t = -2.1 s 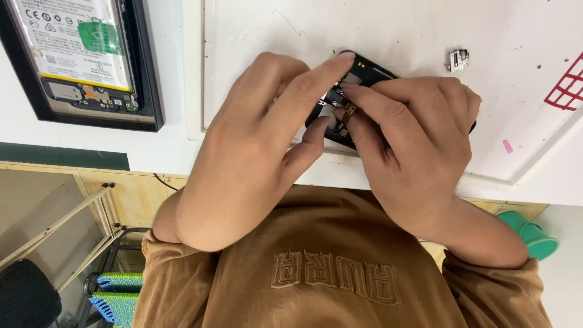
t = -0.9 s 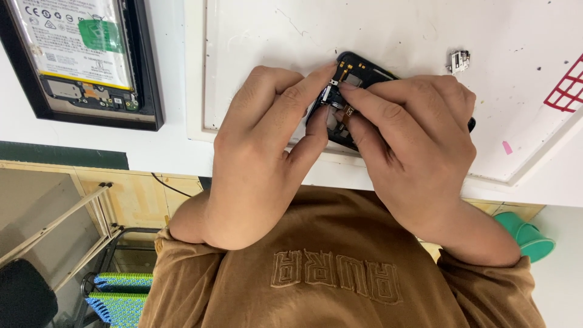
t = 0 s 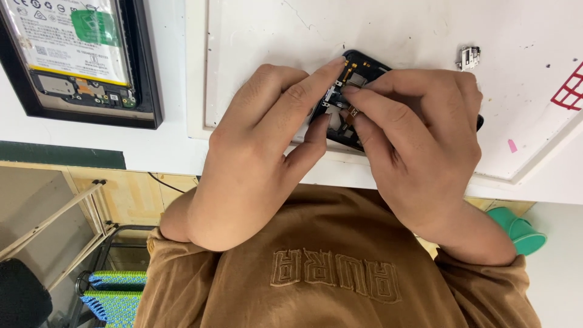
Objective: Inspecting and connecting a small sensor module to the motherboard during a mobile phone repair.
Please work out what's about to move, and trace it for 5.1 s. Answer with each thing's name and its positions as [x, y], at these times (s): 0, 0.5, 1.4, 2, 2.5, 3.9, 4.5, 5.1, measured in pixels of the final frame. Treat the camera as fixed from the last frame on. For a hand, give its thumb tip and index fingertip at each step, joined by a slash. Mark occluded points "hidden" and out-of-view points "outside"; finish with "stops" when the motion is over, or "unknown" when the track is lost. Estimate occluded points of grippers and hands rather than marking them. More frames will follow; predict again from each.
black phone frame: [387, 108] [385, 108] [391, 109] [388, 107] [393, 110] [451, 178] [444, 287] [434, 254]
left hand: [319, 109]/[336, 62] [320, 110]/[337, 63] [321, 110]/[341, 79] [325, 107]/[349, 73] [333, 99]/[349, 84] [365, 185]/[344, 115] [412, 260]/[433, 223] [416, 242]/[440, 214]
right hand: [366, 92]/[353, 90] [368, 91]/[360, 86] [368, 95]/[364, 89] [369, 93]/[378, 91] [367, 100]/[389, 105] [394, 196]/[488, 136] [499, 241]/[524, 184] [434, 219]/[465, 184]

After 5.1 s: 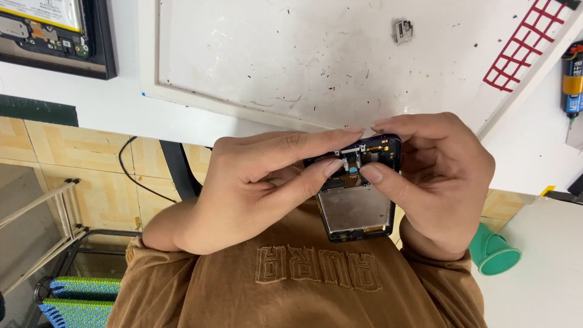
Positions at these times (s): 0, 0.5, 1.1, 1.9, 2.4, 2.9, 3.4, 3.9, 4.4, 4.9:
black phone frame: [355, 190] [343, 187] [346, 190] [347, 190] [347, 193] [345, 188] [347, 180] [353, 182] [347, 177] [339, 175]
left hand: [333, 170]/[348, 136] [323, 167]/[339, 137] [331, 173]/[343, 139] [330, 172]/[343, 145] [327, 174]/[343, 146] [332, 174]/[342, 146] [335, 166]/[340, 132] [338, 161]/[347, 131] [329, 142]/[332, 105] [323, 138]/[333, 104]
right hand: [362, 166]/[388, 130] [357, 159]/[379, 128] [356, 160]/[376, 132] [354, 163]/[375, 135] [355, 162]/[372, 137] [352, 161]/[369, 136] [355, 150]/[374, 122] [390, 141]/[388, 119] [458, 51]/[474, 22] [413, 21]/[424, 7]

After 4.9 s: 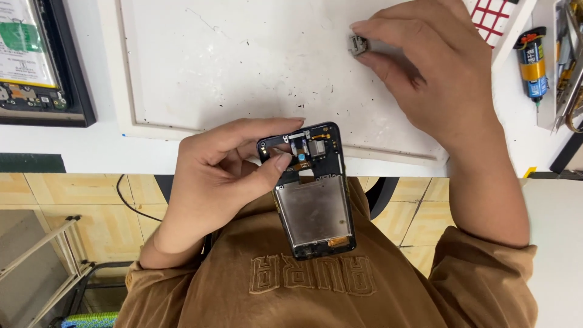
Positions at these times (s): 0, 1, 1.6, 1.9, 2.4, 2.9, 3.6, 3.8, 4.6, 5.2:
black phone frame: [308, 191] [298, 181] [298, 184] [297, 183] [297, 178] [301, 179] [319, 188] [319, 188] [319, 200] [326, 200]
small silver metal bracket: [358, 44] [327, 148] [327, 151] [326, 151] [326, 150] [328, 150] [339, 156] [339, 158] [329, 168] [335, 173]
left hand: [290, 159]/[294, 127] [284, 161]/[289, 128] [286, 163]/[292, 130] [285, 164]/[291, 131] [288, 161]/[291, 129] [292, 166]/[295, 134] [299, 174]/[304, 145] [299, 174]/[302, 144] [293, 181]/[296, 155] [305, 191]/[303, 166]
right hand: [359, 41]/[364, 30] [314, 154]/[321, 152] [319, 156]/[322, 156] [319, 160]/[321, 154] [315, 159]/[323, 152] [319, 156]/[318, 153] [331, 163]/[343, 133] [331, 164]/[340, 126] [326, 177]/[332, 140] [330, 186]/[338, 142]

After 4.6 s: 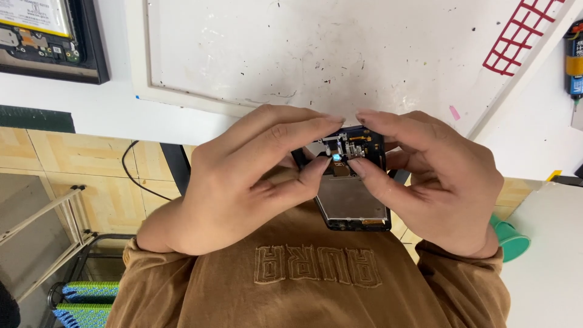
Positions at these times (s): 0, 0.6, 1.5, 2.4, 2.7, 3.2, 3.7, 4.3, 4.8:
black phone frame: [348, 180] [356, 180] [358, 186] [357, 184] [350, 182] [347, 179] [341, 176] [336, 164] [341, 174]
small silver metal bracket: [355, 150] [364, 155] [363, 160] [363, 159] [355, 152] [354, 149] [349, 150] [343, 140] [349, 146]
left hand: [323, 156]/[333, 127] [336, 168]/[340, 139] [337, 173]/[337, 146] [335, 172]/[339, 142] [327, 164]/[324, 125] [323, 157]/[325, 133] [321, 163]/[320, 136] [314, 149]/[315, 124] [323, 159]/[326, 132]
right hand: [355, 158]/[368, 116] [358, 168]/[374, 119] [353, 170]/[368, 129] [356, 168]/[365, 129] [364, 162]/[368, 116] [354, 158]/[367, 110] [348, 157]/[366, 112] [344, 149]/[363, 96] [341, 154]/[355, 109]

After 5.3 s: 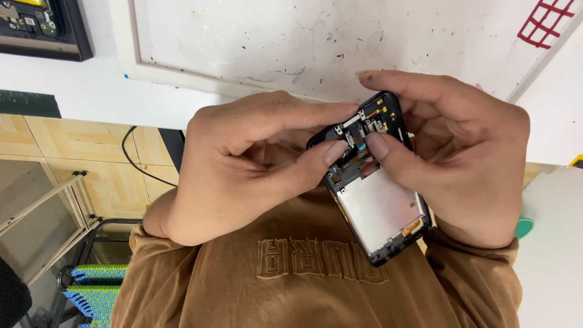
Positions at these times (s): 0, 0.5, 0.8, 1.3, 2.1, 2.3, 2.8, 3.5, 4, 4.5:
black phone frame: [371, 180] [389, 196] [386, 211] [398, 244] [381, 266] [376, 275] [394, 250] [399, 50] outside outside
small silver metal bracket: [373, 128] [370, 132] [367, 135] [368, 169] [370, 149] [363, 149] [370, 168] [350, 21] [351, 14] [349, 15]
left hand: [340, 150]/[351, 107] [294, 115]/[317, 86] [334, 170]/[352, 151] [350, 178]/[360, 180] [356, 175]/[363, 155] [369, 202]/[357, 167] [355, 194]/[363, 197] [317, 48]/[343, 36] [309, 31]/[317, 13] [295, 18]/[309, 4]
right hand: [362, 135]/[368, 80] [366, 138]/[344, 91] [367, 147]/[346, 89] [396, 179]/[387, 113] [425, 178]/[412, 105] [412, 170]/[398, 110] [415, 192]/[442, 148] outside outside outside

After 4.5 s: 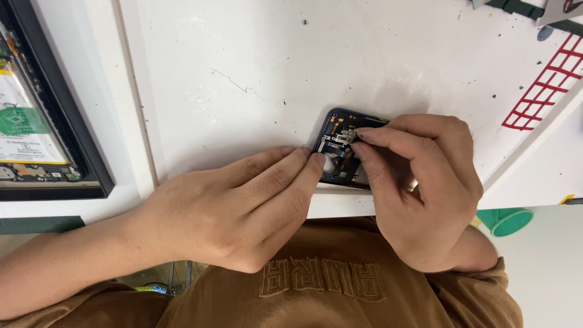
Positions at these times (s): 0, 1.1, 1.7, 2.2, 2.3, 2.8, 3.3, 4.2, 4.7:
black phone frame: [375, 153] [379, 152] [386, 151] [386, 177] [376, 193] [463, 303] [376, 307] outside outside
small silver metal bracket: [346, 137] [343, 137] [344, 137] [338, 136] [338, 136] [362, 167] [402, 220] outside outside
left hand: [304, 198]/[313, 173] [319, 195]/[310, 174] [314, 193]/[310, 173] [308, 209]/[303, 200] [302, 220]/[298, 210] [410, 256]/[419, 263] [275, 313]/[296, 282] outside outside
right hand: [365, 130]/[370, 129] [362, 128]/[368, 129] [357, 128]/[372, 139] [394, 140]/[384, 130] [375, 148]/[365, 144] [471, 260]/[480, 257] [413, 245]/[414, 233] outside/[396, 310] outside/[360, 324]

